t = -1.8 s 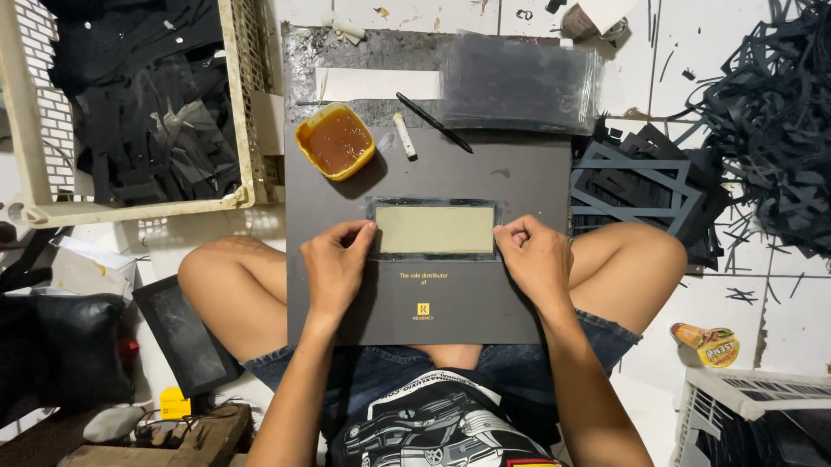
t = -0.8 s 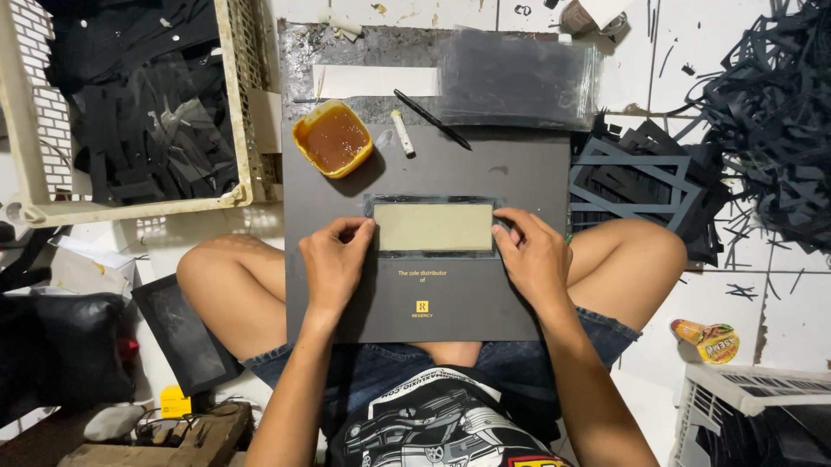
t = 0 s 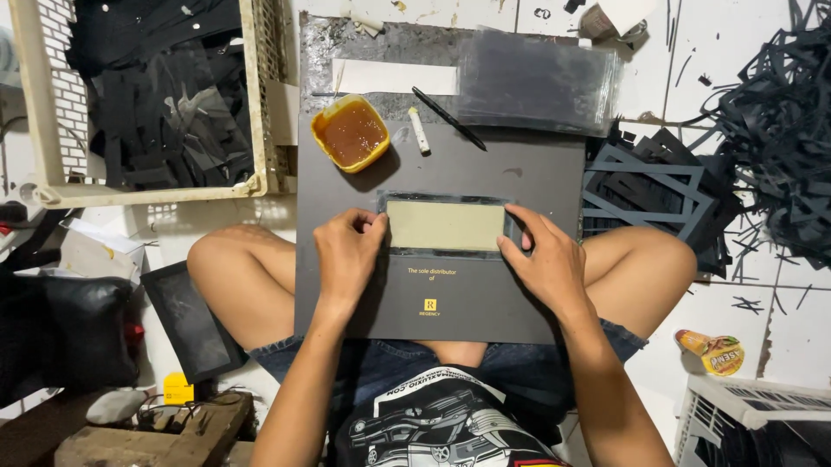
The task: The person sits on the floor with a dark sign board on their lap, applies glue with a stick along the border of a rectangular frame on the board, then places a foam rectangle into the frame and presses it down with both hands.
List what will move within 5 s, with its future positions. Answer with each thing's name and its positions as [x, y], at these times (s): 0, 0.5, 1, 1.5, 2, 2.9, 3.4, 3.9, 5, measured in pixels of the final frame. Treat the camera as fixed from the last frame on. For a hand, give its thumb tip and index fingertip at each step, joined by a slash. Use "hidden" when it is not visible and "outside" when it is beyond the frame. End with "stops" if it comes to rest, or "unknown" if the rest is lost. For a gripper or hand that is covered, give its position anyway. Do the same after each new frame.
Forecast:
left hand: [381, 221]/[378, 225] [380, 218]/[374, 226] [380, 223]/[373, 224] [374, 223]/[380, 203] [375, 220]/[380, 204] [365, 212]/[379, 205] [374, 199]/[361, 200] [374, 200]/[357, 204] [376, 250]/[359, 232]
right hand: [502, 241]/[507, 209] [500, 242]/[506, 208] [500, 241]/[506, 207] [503, 239]/[505, 208] [400, 226]/[393, 199] [515, 234]/[519, 203] [394, 235]/[374, 213] [386, 280]/[368, 257] [406, 277]/[386, 250]

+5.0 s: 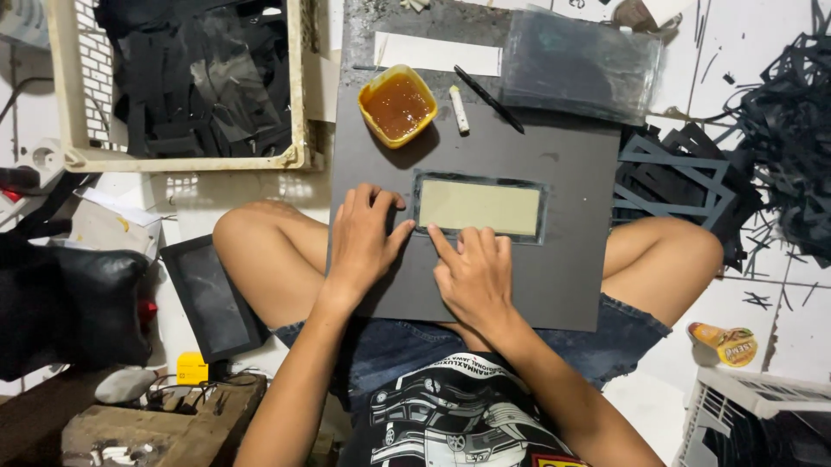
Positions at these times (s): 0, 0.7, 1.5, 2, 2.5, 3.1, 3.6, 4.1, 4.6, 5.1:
black rectangular frame with clear film window: [479, 209] [479, 209] [479, 209] [491, 208] [513, 221] [499, 259] [482, 264] stops
left hand: [413, 229]/[399, 210] [415, 228]/[402, 210] [411, 222]/[411, 207] [432, 211]/[413, 185] [476, 228]/[474, 227] [442, 257]/[441, 251] [479, 277]/[482, 236] [518, 286]/[522, 231] [520, 290]/[524, 233] [518, 284]/[513, 221]
right hand: [445, 257]/[426, 229] [554, 270]/[538, 242] [558, 260]/[545, 237] [564, 258]/[567, 228] [584, 252]/[585, 226] [585, 258]/[565, 242] [542, 294]/[548, 260] [523, 303]/[535, 267] [522, 304]/[535, 268] [525, 308]/[540, 272]

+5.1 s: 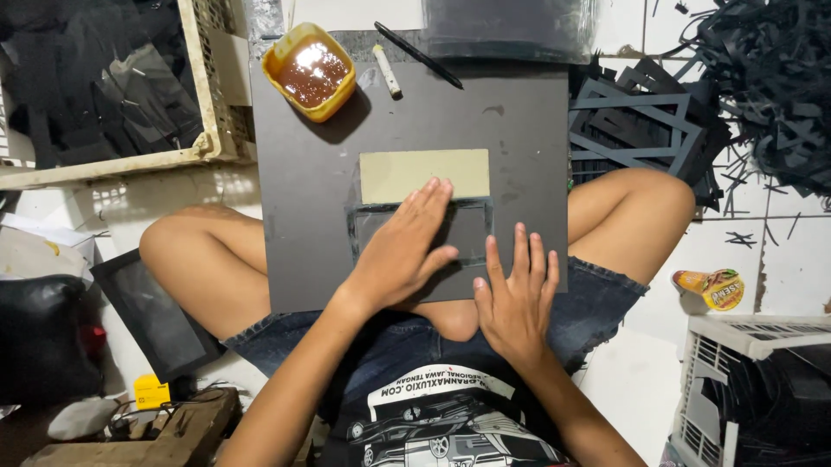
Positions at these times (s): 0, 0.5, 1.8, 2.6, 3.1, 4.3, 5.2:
left hand: [460, 251]/[448, 186] [291, 221]/[283, 210] [347, 233]/[349, 195] [356, 250]/[367, 204] [350, 253]/[365, 208] [363, 254]/[366, 219] [357, 239]/[369, 217]
right hand: [478, 277]/[488, 238] [494, 265]/[512, 225] [421, 246]/[416, 205] [487, 227]/[493, 195] [490, 236]/[494, 220] [495, 235]/[490, 206] [488, 230]/[483, 212]

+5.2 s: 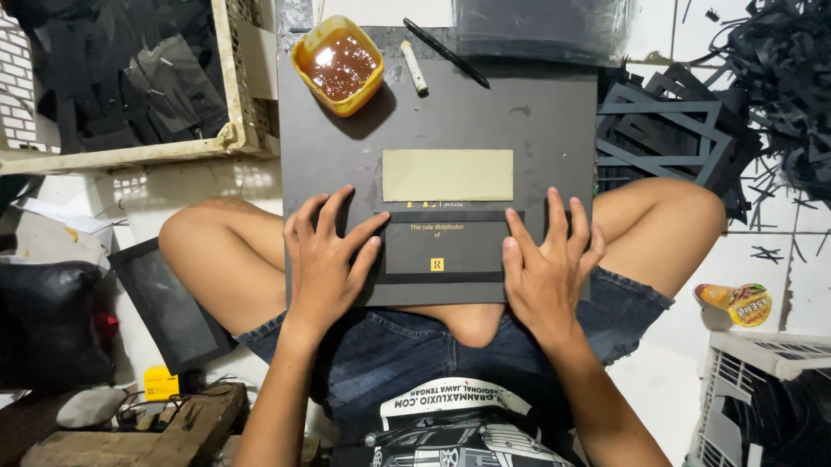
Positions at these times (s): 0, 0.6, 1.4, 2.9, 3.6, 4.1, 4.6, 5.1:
left hand: [376, 237]/[389, 216] [376, 236]/[387, 216] [364, 241]/[375, 219] [433, 239]/[447, 211] [474, 235]/[478, 215] [501, 229]/[514, 209] [469, 215]/[499, 191] [377, 238]/[378, 214]
right hand: [509, 235]/[504, 216] [511, 238]/[503, 222] [392, 268]/[374, 242] [525, 272]/[517, 240] [525, 246]/[516, 221] [522, 265]/[514, 239] [525, 301]/[513, 280] [513, 234]/[520, 209]

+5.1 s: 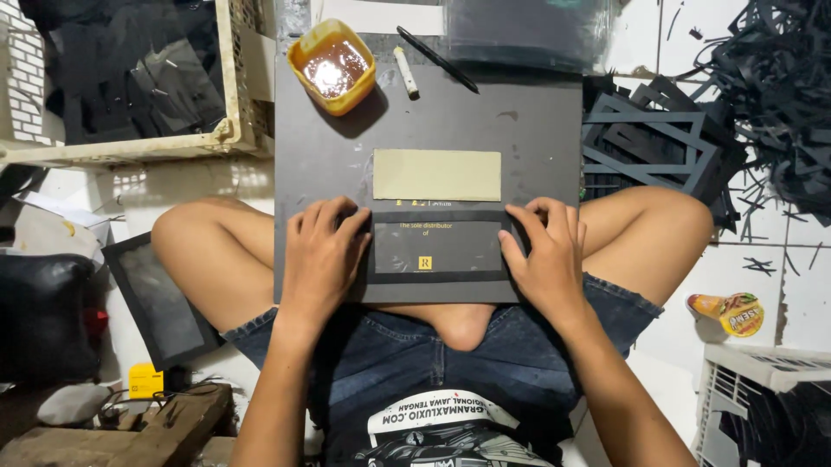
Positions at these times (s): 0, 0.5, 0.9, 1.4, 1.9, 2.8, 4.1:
black rectangular frame with clear film window: [438, 246] [441, 239] [440, 228] [458, 163] [440, 155] [439, 160] [441, 175]
left hand: [367, 236]/[369, 212] [358, 218]/[363, 200] [352, 198]/[349, 170] [358, 158]/[367, 148] [366, 191]/[369, 167] [360, 180]/[359, 162] [361, 193]/[363, 179]
right hand: [501, 234]/[508, 209] [519, 224]/[519, 195] [530, 206]/[532, 176] [559, 168]/[552, 158] [523, 190]/[525, 172] [514, 197]/[519, 202] [517, 205]/[522, 212]

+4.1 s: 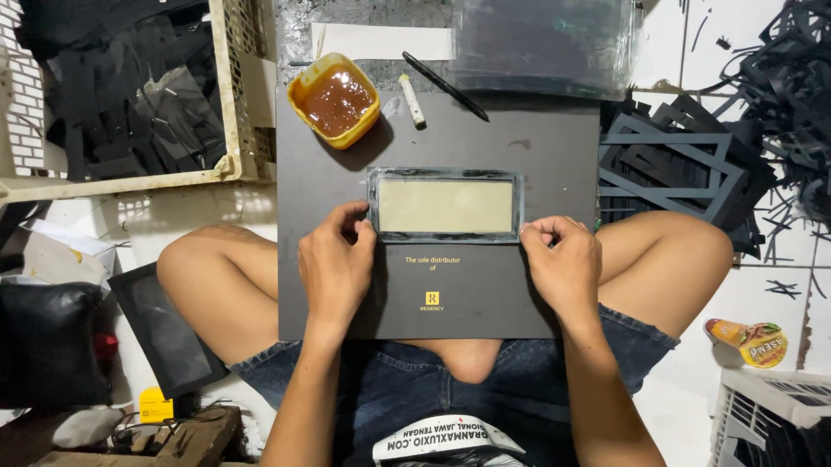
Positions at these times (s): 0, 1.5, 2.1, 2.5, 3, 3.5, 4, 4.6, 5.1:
left hand: [363, 224]/[366, 208] [369, 228]/[371, 212] [408, 255]/[415, 233] [467, 286]/[463, 244] [472, 289]/[466, 243] [474, 288]/[465, 243] [388, 258]/[381, 230] [387, 253]/[382, 229] [425, 220]/[414, 175]
right hand: [525, 232]/[530, 238] [525, 229]/[530, 239] [525, 231]/[532, 242] [522, 231]/[528, 239] [526, 232]/[531, 240] [524, 229]/[531, 240] [518, 229]/[527, 234] [518, 226]/[525, 226] [465, 227]/[481, 186]

